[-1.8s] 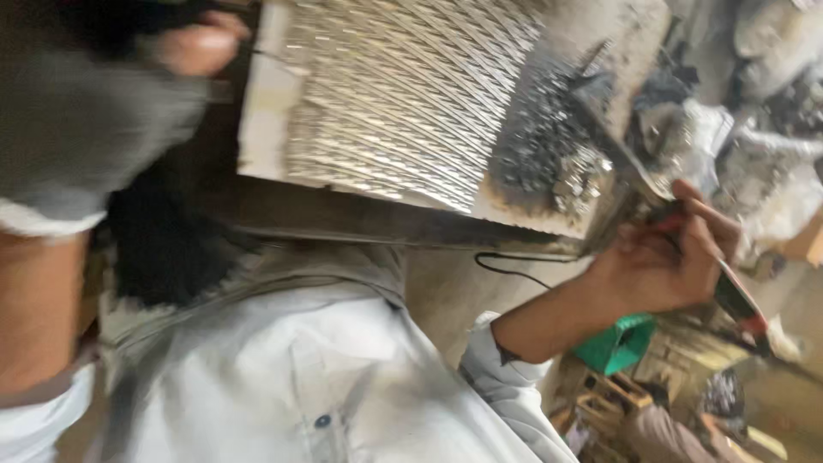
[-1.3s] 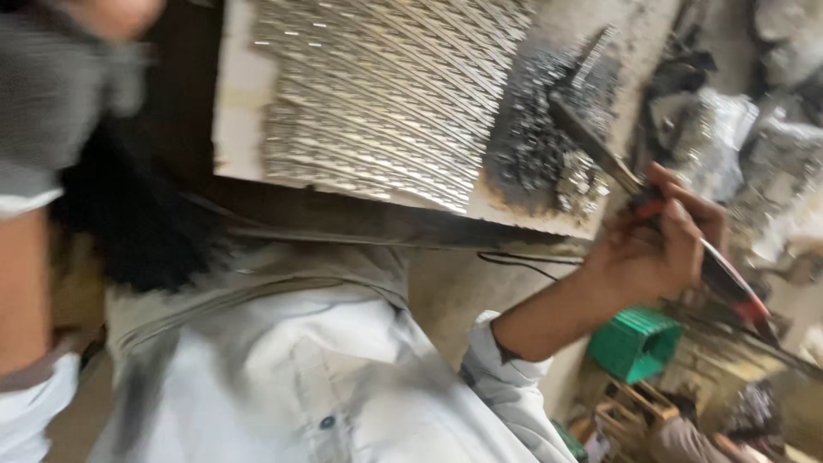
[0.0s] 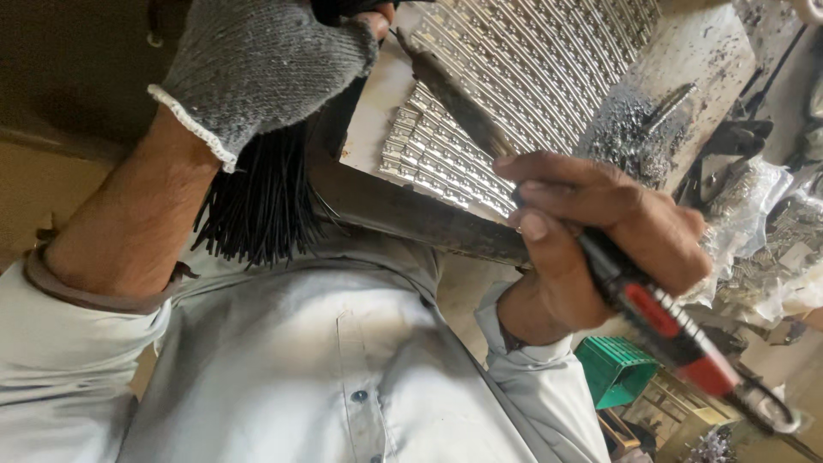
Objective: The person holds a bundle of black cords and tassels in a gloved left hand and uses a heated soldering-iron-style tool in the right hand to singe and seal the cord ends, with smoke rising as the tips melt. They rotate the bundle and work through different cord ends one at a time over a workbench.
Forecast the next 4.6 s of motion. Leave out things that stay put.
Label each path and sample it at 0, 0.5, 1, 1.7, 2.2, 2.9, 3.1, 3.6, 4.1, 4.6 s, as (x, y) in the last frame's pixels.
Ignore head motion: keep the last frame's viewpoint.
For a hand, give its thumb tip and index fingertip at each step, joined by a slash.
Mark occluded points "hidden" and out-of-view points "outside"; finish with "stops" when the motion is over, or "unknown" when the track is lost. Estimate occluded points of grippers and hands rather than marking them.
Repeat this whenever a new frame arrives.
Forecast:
bundle of black cords: (273, 161) (270, 172) (276, 164) (297, 147) (294, 144) (282, 222) (243, 227) (265, 263) (268, 270) (267, 275)
red and black soldering iron: (572, 234) (701, 259) (691, 258) (604, 156) (614, 142) (688, 266) (691, 258) (576, 283) (552, 280) (529, 289)
left hand: (363, 31)/(374, 28) (331, 31)/(339, 24) (352, 17)/(359, 6) (373, 10)/(371, 4) (370, 7)/(374, 11) (418, 82)/(417, 69) (315, 103)/(304, 88) (353, 167)/(341, 145) (346, 172)/(331, 150) (343, 169)/(336, 158)
right hand: (562, 193)/(560, 207) (739, 275)/(733, 264) (720, 272)/(718, 261) (641, 157)/(631, 146) (648, 149)/(641, 146) (720, 280)/(716, 272) (730, 269)/(724, 260) (613, 295)/(613, 280) (585, 291)/(580, 279) (555, 294)/(555, 284)

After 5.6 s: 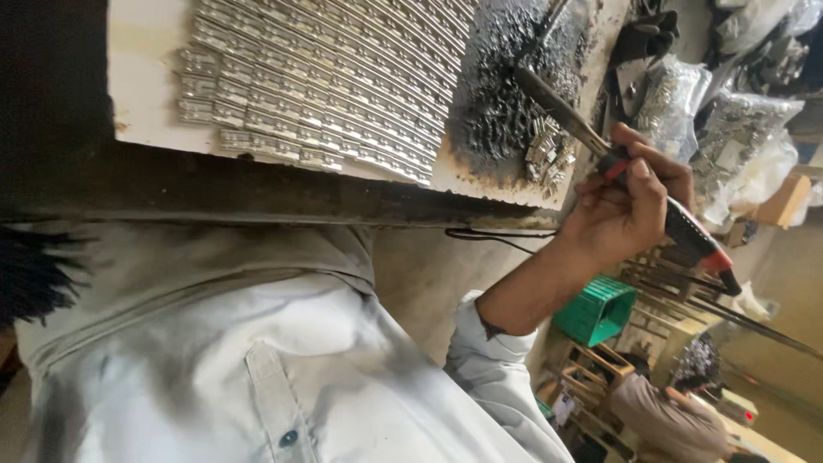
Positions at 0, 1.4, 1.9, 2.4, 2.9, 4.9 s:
bundle of black cords: (28, 273) (124, 267) (119, 262) (125, 251) (99, 242) hidden
red and black soldering iron: (615, 163) (378, 260) (402, 226) (620, 181) (612, 160) (624, 155)
left hand: (146, 89)/(95, 47) (175, 111)/(146, 89) (165, 108)/(105, 80) (154, 103)/(92, 59) (141, 92)/(52, 35) unknown
right hand: (653, 171)/(648, 159) (382, 258)/(384, 254) (424, 260)/(423, 248) (655, 191)/(651, 179) (655, 170)/(650, 162) (663, 161)/(657, 153)

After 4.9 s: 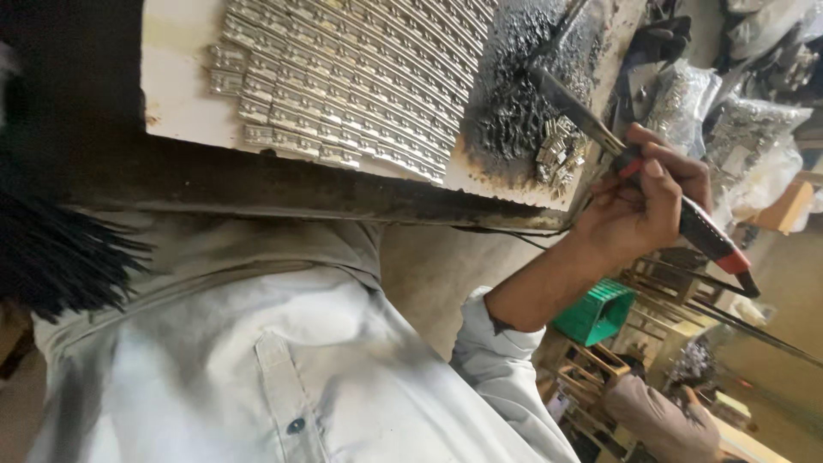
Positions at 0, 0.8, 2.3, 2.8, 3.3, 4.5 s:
bundle of black cords: hidden (100, 238) (38, 199) (50, 201) (70, 201) hidden
red and black soldering iron: (630, 162) (465, 182) (630, 172) (475, 168) (408, 182) (633, 180)
right hand: (668, 170)/(663, 161) (506, 184)/(495, 169) (665, 178)/(660, 168) (520, 173)/(514, 161) (421, 184)/(417, 192) (660, 187)/(656, 176)

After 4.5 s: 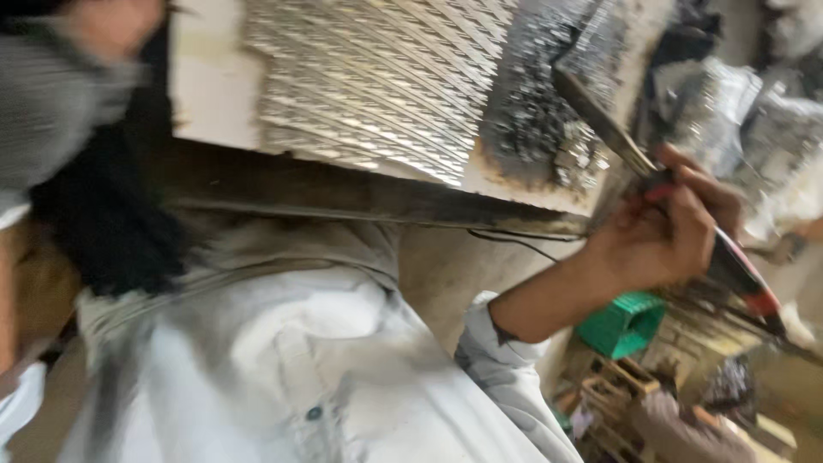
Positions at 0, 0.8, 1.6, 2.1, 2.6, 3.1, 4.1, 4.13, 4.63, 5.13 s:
bundle of black cords: hidden (138, 190) (170, 195) (170, 190) (172, 187) (84, 265) (63, 339) (74, 333) (86, 358) (88, 211)
red and black soldering iron: (660, 185) (514, 168) (483, 134) (494, 126) (476, 119) (609, 166) (616, 187) (618, 187) (671, 187) (650, 163)
right hand: (688, 192)/(685, 180) (558, 167)/(556, 159) (528, 132)/(520, 133) (548, 115)/(535, 114) (529, 114)/(523, 107) (663, 177)/(643, 184) (651, 197)/(643, 195) (652, 197)/(644, 195) (698, 203)/(697, 186) (677, 172)/(674, 160)

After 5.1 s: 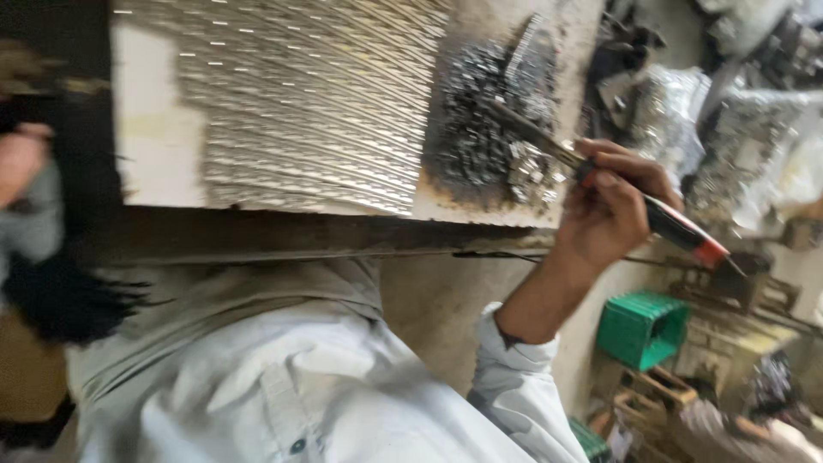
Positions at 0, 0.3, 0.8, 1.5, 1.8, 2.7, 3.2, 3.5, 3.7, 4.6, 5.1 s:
bundle of black cords: (58, 283) (71, 287) (106, 212) (120, 201) (124, 199) (74, 304) (82, 310) (101, 306) (110, 306) (121, 303) (97, 309)
red and black soldering iron: (589, 174) (549, 213) (424, 259) (369, 265) (518, 223) (580, 204) (432, 241) (424, 235) (414, 234) (409, 226) (426, 227)
left hand: (103, 157)/(67, 118) (89, 174)/(79, 149) (157, 213)/(121, 189) (164, 210)/(107, 180) (161, 212)/(116, 186) (76, 209)/(26, 188) (106, 177)/(89, 162) (139, 170)/(99, 154) (139, 167)/(116, 158) (154, 162)/(133, 155) (135, 164)/(123, 167)
right hand: (613, 179)/(610, 168) (579, 226)/(575, 213) (435, 263)/(443, 274) (398, 270)/(385, 270) (555, 242)/(549, 231) (609, 214)/(601, 204) (465, 249)/(464, 249) (457, 244)/(456, 245) (448, 239)/(443, 243) (445, 224)/(439, 231) (460, 224)/(456, 237)

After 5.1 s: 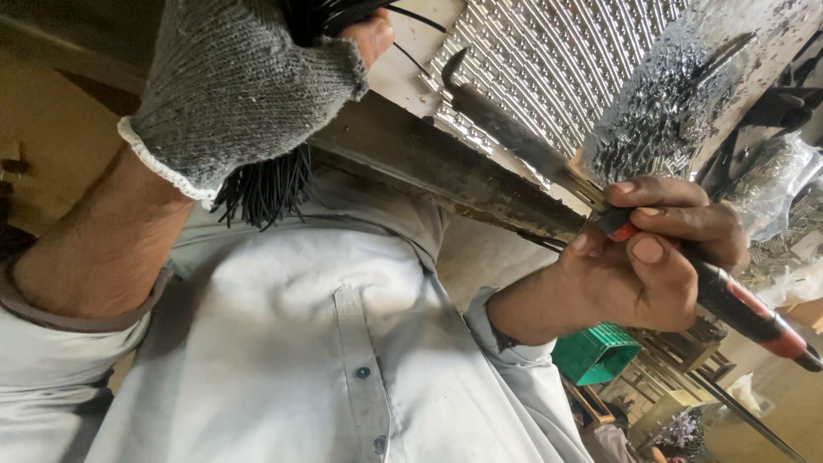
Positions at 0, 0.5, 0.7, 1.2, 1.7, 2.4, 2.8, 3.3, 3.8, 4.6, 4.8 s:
bundle of black cords: (267, 177) (278, 179) (279, 178) (277, 177) (279, 175) (294, 178) (253, 146) (294, 162) (289, 169) (299, 165) hidden
red and black soldering iron: (617, 223) (605, 218) (602, 215) (610, 198) (685, 244) (624, 229) (732, 227) (654, 234) (612, 205) (758, 254) (744, 236)
left hand: (367, 42)/(345, 39) (361, 37)/(353, 31) (360, 33)/(356, 29) (364, 34)/(360, 27) (354, 31)/(343, 30) (335, 27)/(312, 3) (347, 22)/(334, 6) (415, 30)/(401, 21) (400, 32)/(387, 22) (386, 24)/(378, 12) unknown
right hand: (668, 236)/(646, 244) (651, 234)/(631, 245) (650, 232)/(630, 239) (664, 214)/(653, 209) (732, 270)/(725, 256) (673, 250)/(663, 238) (765, 247)/(764, 234) (700, 254)/(692, 244) (658, 215)/(648, 202) (804, 279)/(800, 264) (780, 256)/(779, 244)

